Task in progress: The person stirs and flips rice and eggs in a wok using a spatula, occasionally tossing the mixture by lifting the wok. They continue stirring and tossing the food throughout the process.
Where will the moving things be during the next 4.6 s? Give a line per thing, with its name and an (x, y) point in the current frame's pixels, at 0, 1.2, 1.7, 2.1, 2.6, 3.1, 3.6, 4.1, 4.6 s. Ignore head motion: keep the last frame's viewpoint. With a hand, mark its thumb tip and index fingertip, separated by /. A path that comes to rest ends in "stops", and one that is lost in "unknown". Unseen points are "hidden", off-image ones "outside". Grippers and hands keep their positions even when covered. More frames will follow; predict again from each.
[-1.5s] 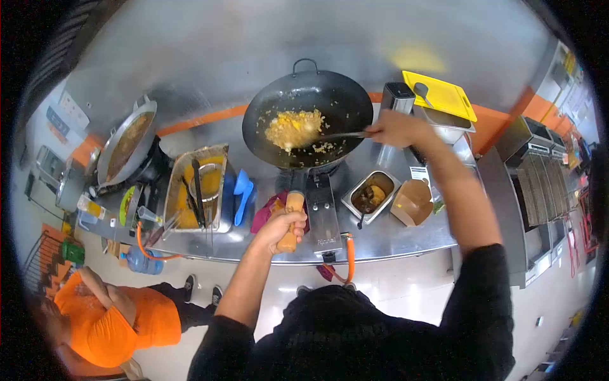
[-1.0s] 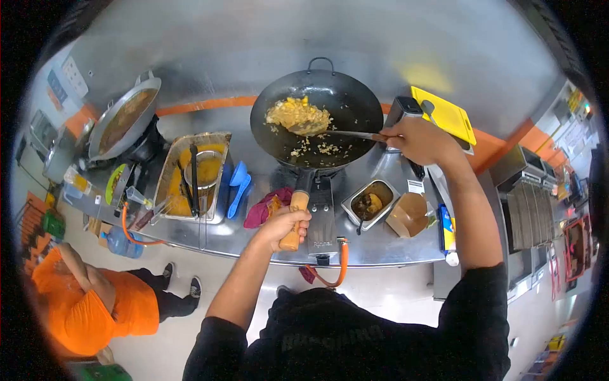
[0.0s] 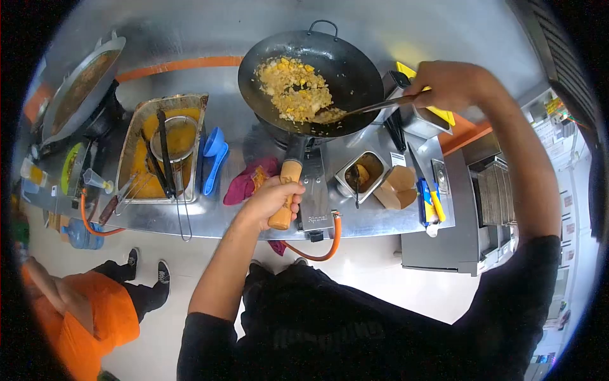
long metal spatula: (369, 108) (359, 126) (351, 113) (355, 122) (323, 93) (330, 66) (339, 110) (363, 94) (353, 80)
fried rice and egg mixture: (295, 90) (287, 88) (287, 87) (289, 85) (306, 87) (303, 92) (311, 100) (303, 95) (295, 89)
left hand: (304, 187)/(302, 187) (300, 186)/(296, 191) (296, 186)/(293, 190) (295, 186)/(291, 190) (290, 187)/(285, 190) (275, 182)/(269, 186) (272, 182)/(267, 184) (272, 180)/(268, 181) (267, 179)/(262, 179)
right hand: (419, 104)/(413, 101) (413, 138)/(400, 129) (417, 116)/(405, 109) (408, 126)/(394, 121) (371, 110)/(366, 110) (373, 86)/(365, 82) (392, 123)/(380, 116) (419, 104)/(407, 96) (409, 94)/(398, 85)

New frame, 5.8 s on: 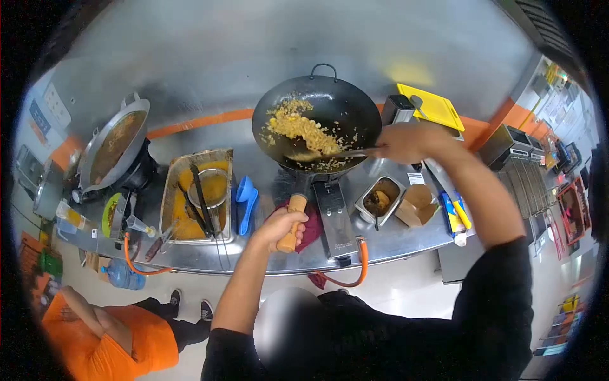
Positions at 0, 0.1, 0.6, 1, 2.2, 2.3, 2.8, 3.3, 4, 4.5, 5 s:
long metal spatula: (343, 153) (340, 152) (347, 128) (368, 101) (335, 136) (334, 140) (342, 135) (353, 161) (345, 155) (332, 161) (317, 139)
fried rice and egg mixture: (302, 129) (301, 131) (299, 124) (297, 126) (315, 120) (314, 121) (309, 129) (303, 132) (300, 136) (296, 131) (299, 129)
left hand: (307, 218)/(302, 218) (307, 218)/(302, 218) (270, 210)/(266, 211) (252, 202)/(248, 203) (322, 217)/(319, 220) (322, 216)/(319, 219) (314, 217)/(309, 218) (312, 216)/(309, 218) (308, 216)/(303, 219) stops
right hand: (375, 152)/(387, 154) (374, 150)/(385, 151) (390, 128)/(396, 125) (402, 96)/(400, 91) (373, 129)/(380, 133) (369, 138)/(378, 141) (381, 137)/(376, 137) (385, 169)/(385, 166) (383, 151)/(386, 152) (368, 166)/(370, 165) (359, 123)/(376, 126)

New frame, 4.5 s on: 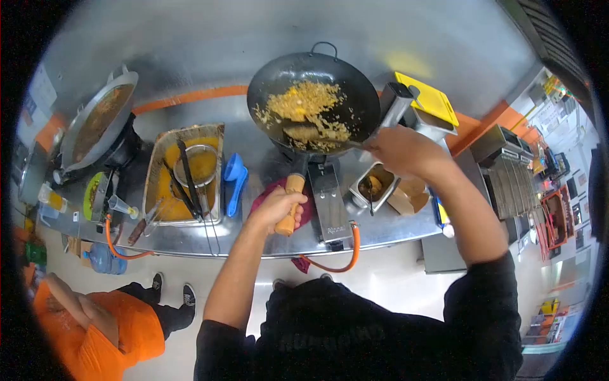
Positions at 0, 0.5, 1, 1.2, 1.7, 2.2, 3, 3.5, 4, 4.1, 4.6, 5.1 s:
long metal spatula: (338, 141) (327, 116) (341, 93) (342, 114) (356, 115) (353, 124) (349, 127) (346, 131) (336, 102) (341, 121) (342, 120) (336, 103)
fried rice and egg mixture: (303, 107) (308, 104) (313, 111) (308, 107) (308, 111) (304, 110) (299, 109) (301, 107) (305, 106) (305, 108) (311, 119) (313, 120)
right hand: (377, 149)/(377, 149) (372, 104)/(389, 109) (388, 103)/(385, 99) (397, 119)/(384, 112) (413, 116)/(405, 113) (403, 115)/(393, 111) (407, 127)/(399, 123) (391, 130)/(388, 129) (384, 112)/(384, 112) (380, 133)/(381, 134) (394, 118)/(390, 121) (379, 114)/(377, 113)

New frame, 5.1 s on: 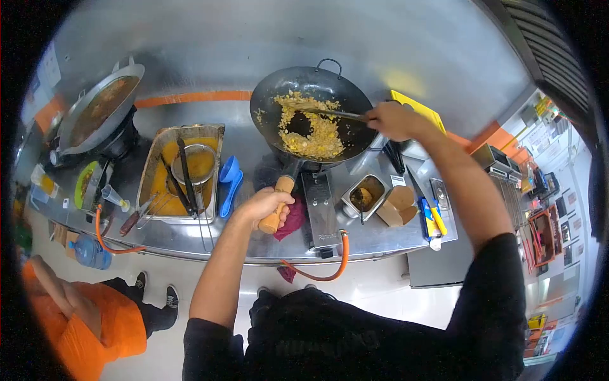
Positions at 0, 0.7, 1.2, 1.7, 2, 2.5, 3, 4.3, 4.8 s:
black wok with wooden handle: (313, 116) (318, 114) (361, 81) (368, 81) (368, 71) (367, 75) (369, 87) (329, 114) (325, 115)
long metal spatula: (337, 113) (335, 122) (427, 98) (452, 96) (445, 93) (458, 97) (462, 105) (367, 126) (347, 123)
fried rice and egg mixture: (314, 128) (314, 125) (354, 99) (356, 98) (357, 87) (355, 91) (366, 107) (316, 110) (309, 112)
left hand: (293, 201)/(288, 203) (301, 201)/(300, 199) (343, 166)/(338, 171) (350, 153)/(348, 156) (341, 166)/(341, 169) (349, 151)/(347, 157) (359, 148)/(356, 155) (318, 207)/(316, 204) (306, 199)/(301, 200)
right hand: (376, 126)/(374, 126) (372, 140)/(369, 139) (460, 140)/(456, 132) (481, 145)/(478, 131) (476, 150)/(472, 136) (489, 162)/(488, 145) (487, 173)/(487, 155) (401, 141)/(393, 135) (391, 137)/(384, 133)

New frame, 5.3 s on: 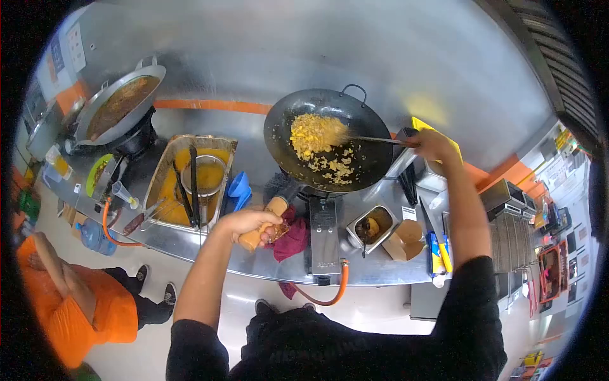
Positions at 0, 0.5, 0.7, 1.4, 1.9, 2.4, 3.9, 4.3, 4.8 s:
long metal spatula: (369, 139) (379, 152) (357, 143) (343, 164) (339, 159) (379, 182) (353, 147) (344, 171) (356, 176)
fried rice and egg mixture: (317, 137) (308, 143) (311, 148) (325, 140) (327, 139) (324, 141) (315, 141) (316, 152) (316, 159)
left hand: (282, 220)/(278, 223) (286, 224)/(281, 225) (309, 233)/(304, 235) (320, 236)/(315, 236) (300, 229)/(295, 231) (294, 228)/(289, 228) (300, 229)/(295, 232) (309, 231)/(306, 233) (302, 231)/(297, 230)
right hand: (420, 152)/(411, 143) (420, 158)/(411, 149) (403, 153)/(397, 148) (380, 167)/(382, 171) (380, 184)/(377, 182) (421, 179)/(419, 177) (393, 167)/(386, 163) (379, 187)/(376, 185) (409, 164)/(401, 166)

